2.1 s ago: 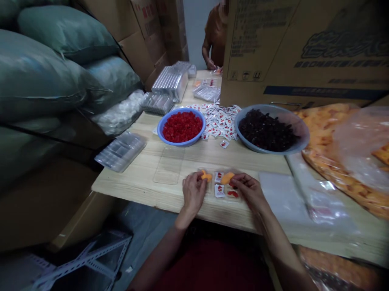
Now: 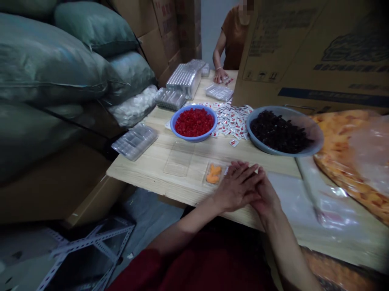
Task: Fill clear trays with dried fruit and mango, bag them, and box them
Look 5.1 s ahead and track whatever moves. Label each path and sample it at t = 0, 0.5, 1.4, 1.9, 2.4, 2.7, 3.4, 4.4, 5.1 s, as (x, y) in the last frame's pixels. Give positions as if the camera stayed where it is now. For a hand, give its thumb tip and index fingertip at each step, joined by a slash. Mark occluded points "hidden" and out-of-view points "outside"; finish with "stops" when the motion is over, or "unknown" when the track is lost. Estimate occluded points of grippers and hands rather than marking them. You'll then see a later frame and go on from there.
clear compartment tray: (224, 177) (224, 177) (224, 177) (226, 177) (230, 185) (234, 191) (223, 189) (249, 193) (252, 202)
dried mango slice: (215, 170) (215, 170) (215, 170) (216, 167) (221, 174) (224, 179) (214, 184) (237, 184) (242, 195)
dried mango slice: (212, 179) (212, 179) (212, 179) (214, 176) (218, 185) (222, 192) (217, 198) (242, 199) (245, 211)
clear flat tray lid: (179, 159) (181, 159) (228, 178) (228, 175) (232, 184) (239, 190) (229, 189) (257, 194) (261, 203)
clear plastic packing bag: (291, 199) (291, 199) (291, 199) (291, 199) (291, 199) (291, 199) (291, 199) (284, 196) (278, 202)
left hand: (251, 190)/(255, 172) (186, 165)/(185, 168) (211, 171)/(208, 163) (210, 167)/(210, 162) (219, 172)/(213, 166) (225, 182)/(223, 176) (221, 192)/(219, 180) (244, 192)/(240, 179) (254, 203)/(247, 189)

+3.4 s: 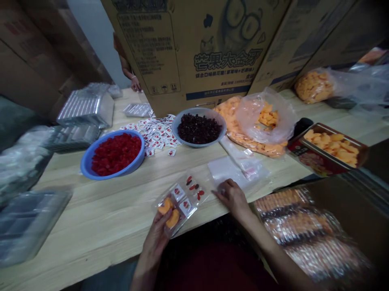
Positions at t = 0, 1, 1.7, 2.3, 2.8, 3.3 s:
clear compartment tray: (181, 201) (201, 190) (206, 197) (223, 189) (229, 187) (229, 184)
dried mango slice: (165, 206) (184, 193) (191, 199) (206, 190) (219, 190) (219, 189)
dried mango slice: (173, 218) (192, 204) (198, 214) (214, 204) (226, 201) hidden
clear flat tray lid: (181, 201) (201, 190) (206, 197) (225, 188) (232, 187) (233, 183)
clear plastic packing bag: (226, 176) (221, 177) (220, 185) (229, 184) stops
left hand: (173, 211)/(170, 198) (191, 196)/(187, 185) (200, 202)/(195, 191) (215, 191)/(211, 186) (223, 203)/(225, 196) (221, 199)/(221, 202)
right hand: (216, 190)/(216, 187) (222, 182)/(228, 186) (220, 180)/(219, 184) (214, 186)/(213, 189) (234, 195)/(232, 200) (218, 230)/(219, 194)

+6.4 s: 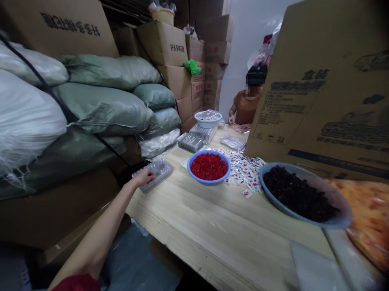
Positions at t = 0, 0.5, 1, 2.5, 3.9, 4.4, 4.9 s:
clear compartment tray: (154, 173) (154, 172) (160, 172) (245, 236) stops
dark dried fruit piece: hidden hidden hidden (294, 190) outside outside outside
left hand: (155, 177)/(152, 181) (155, 177)/(154, 178) (164, 183)/(165, 186) (215, 172)/(212, 174) (262, 213)/(258, 209) (277, 236)/(264, 225) (294, 255)/(280, 245)

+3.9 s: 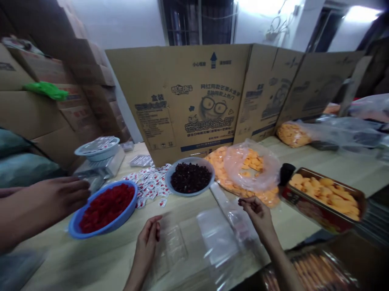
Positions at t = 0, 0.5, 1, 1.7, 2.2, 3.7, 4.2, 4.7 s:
dark dried fruit piece: (241, 202) (239, 235) (249, 251) (248, 252) hidden (173, 231) (175, 235) (175, 235)
left hand: (157, 223)/(160, 219) (169, 233)/(169, 229) (179, 239)/(180, 236) (183, 237)/(183, 235) (179, 239)/(180, 236) (169, 233)/(168, 235) (143, 198)/(146, 194) (126, 163)/(134, 164)
right hand: (241, 203)/(243, 203) (244, 234)/(244, 238) (251, 254)/(251, 256) (251, 254)/(251, 259) unknown

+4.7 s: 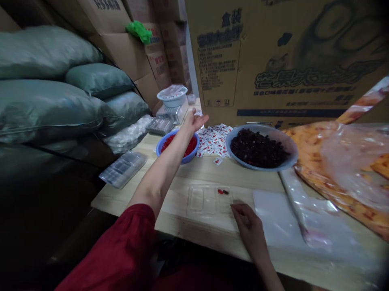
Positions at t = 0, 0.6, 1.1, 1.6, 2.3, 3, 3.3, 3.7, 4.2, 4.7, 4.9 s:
pair of red dried fruit pieces: hidden hidden hidden hidden hidden hidden hidden hidden (198, 155) (222, 210) (222, 211)
left hand: (195, 110)/(201, 113) (216, 157)/(218, 153) (188, 150)/(187, 147) (186, 144)/(183, 141) (208, 180)/(212, 178) (186, 154)/(187, 154) (187, 150)/(187, 151) (193, 150)/(194, 148) (200, 157)/(200, 155) (224, 209)/(228, 209) (220, 205)/(226, 204)
right hand: (234, 209)/(232, 208) (237, 214)/(234, 212) (249, 202)/(243, 199) (262, 150)/(261, 147) (227, 199)/(224, 202) (251, 212)/(246, 209) (232, 219)/(225, 213) (231, 222)/(224, 218) (240, 224)/(235, 222) (234, 221)/(229, 218) (238, 223)/(231, 219)

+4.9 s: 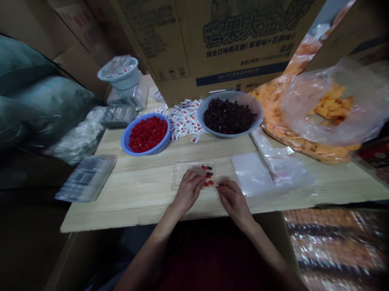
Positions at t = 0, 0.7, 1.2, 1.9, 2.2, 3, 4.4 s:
small white and red sachet: hidden (195, 147) (206, 157) (188, 169) (194, 169) stops
small white and red sachet: hidden hidden hidden hidden hidden (174, 166) (193, 184)
left hand: (203, 182)/(209, 179) (196, 148)/(196, 149) (201, 155)/(201, 152) (184, 163)/(186, 166) (189, 159)/(191, 159) (173, 162)/(176, 158) (190, 172)/(193, 167)
right hand: (221, 191)/(215, 189) (215, 162)/(211, 162) (211, 161)/(209, 158) (211, 178)/(208, 174) (195, 180)/(190, 175) (197, 178)/(193, 170) (211, 189)/(205, 187)

